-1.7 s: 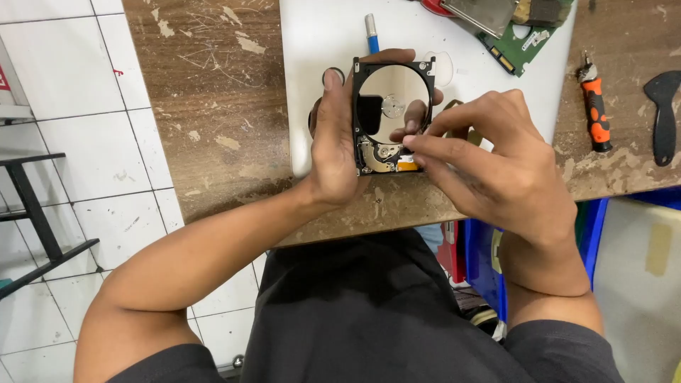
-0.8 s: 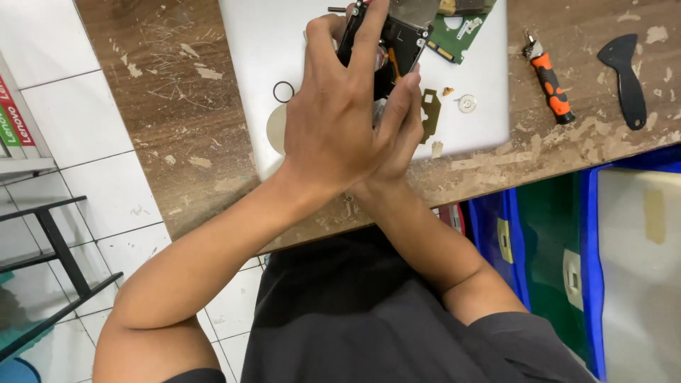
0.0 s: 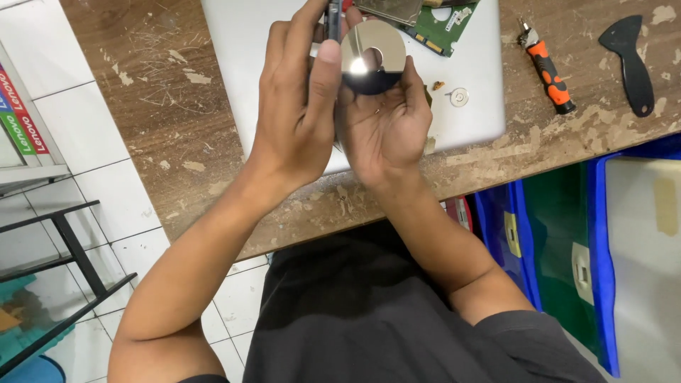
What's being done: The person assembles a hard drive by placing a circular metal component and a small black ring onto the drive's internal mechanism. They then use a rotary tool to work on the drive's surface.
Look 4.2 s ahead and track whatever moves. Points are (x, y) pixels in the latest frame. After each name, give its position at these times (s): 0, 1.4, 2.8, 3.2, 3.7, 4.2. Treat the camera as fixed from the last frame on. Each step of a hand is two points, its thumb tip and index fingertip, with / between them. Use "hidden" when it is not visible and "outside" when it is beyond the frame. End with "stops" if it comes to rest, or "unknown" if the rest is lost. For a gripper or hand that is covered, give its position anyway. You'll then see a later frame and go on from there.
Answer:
open black hard drive chassis: (333, 27) (292, 112) (184, 95) (171, 92) (170, 72) (213, 73)
mirrored hard drive platter: (372, 56) (369, 84) (250, 42) stops
left hand: (324, 49)/outside (288, 86)/(330, 93) (160, 51)/(226, 64) (152, 47)/(211, 69) (93, 24)/(188, 2) (147, 24)/(225, 6)
right hand: (407, 60)/(368, 21) (407, 69)/(370, 51) (566, 39)/(490, 29) (549, 34)/(473, 21) (523, 29)/(458, 26) (370, 84)/(398, 84)

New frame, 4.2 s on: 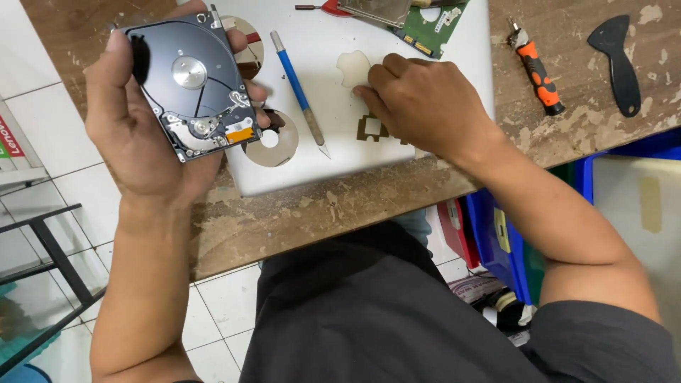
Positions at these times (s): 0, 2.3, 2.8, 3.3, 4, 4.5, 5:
open black hard drive chassis: (195, 85) (182, 58) (142, 36) (145, 38) (57, 34) (90, 12) outside
silver metal drive cover: (376, 10) (376, 10) outside outside stops
left hand: (118, 37)/(205, 13) (116, 10)/outside (39, 5)/outside (50, 7)/outside outside unknown

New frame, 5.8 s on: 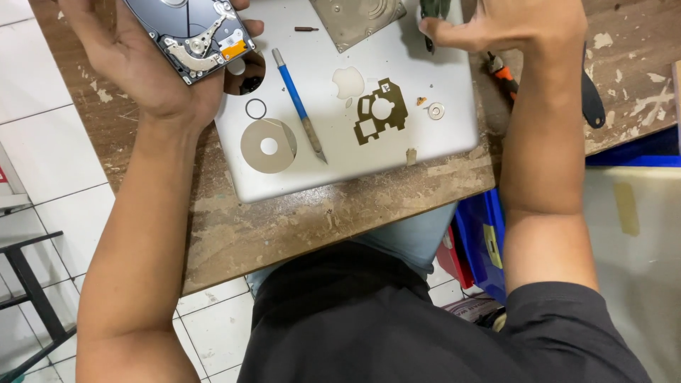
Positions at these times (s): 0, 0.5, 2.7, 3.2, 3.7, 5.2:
open black hard drive chassis: (188, 18) (209, 30) hidden hidden (260, 49) (299, 71)
green circuit board: (428, 37) (435, 33) (427, 13) stops

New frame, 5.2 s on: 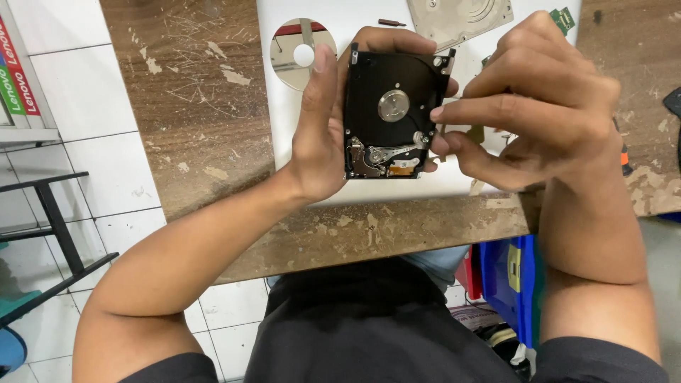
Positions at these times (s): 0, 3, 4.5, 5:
open black hard drive chassis: (394, 114) (273, 29) hidden hidden
small black spacer ring: hidden (344, 102) (334, 143) (343, 142)
left hand: (320, 49)/(427, 54) outside unknown
right hand: (437, 133)/(438, 117) (341, 117)/(341, 111) (326, 159)/(309, 146) (339, 152)/(334, 155)

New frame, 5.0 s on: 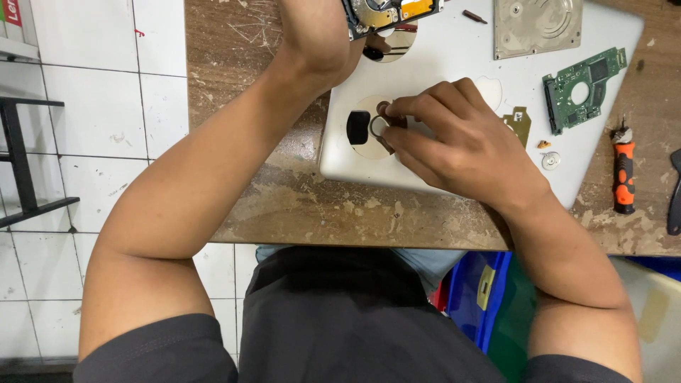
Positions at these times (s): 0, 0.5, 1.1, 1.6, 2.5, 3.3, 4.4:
small black spacer ring: (380, 127) (410, 133) (643, 135) (642, 183) outside outside outside
right hand: (394, 130)/(389, 131) (418, 137)/(426, 130) outside/(665, 101) (655, 205)/(629, 185) outside outside/(676, 167) outside

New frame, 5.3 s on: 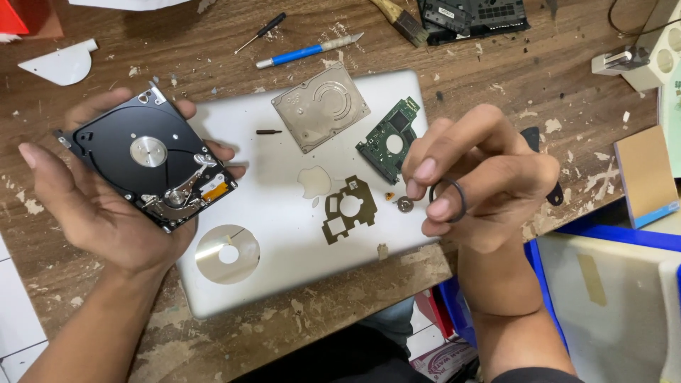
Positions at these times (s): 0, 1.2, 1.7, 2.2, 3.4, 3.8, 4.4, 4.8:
open black hard drive chassis: (151, 159) (153, 161) (138, 159) (117, 164) (119, 171) (120, 165) (155, 143) (125, 159)
small black spacer ring: (448, 200) (408, 206) (383, 195) (275, 203) (241, 212) (222, 244) (232, 239) (237, 213)
left hand: (33, 146)/(131, 101) (43, 143)/(135, 102) (14, 149)/(118, 96) outside/(98, 88) outside/(145, 108) outside/(127, 114) (40, 148)/(58, 83) outside/(57, 101)
right hand: (425, 223)/(438, 210) (374, 212)/(388, 210) (364, 194)/(377, 192) (283, 200)/(278, 204) (264, 202)/(249, 210) (233, 245)/(231, 240) (242, 241)/(246, 241) (245, 218)/(244, 219)

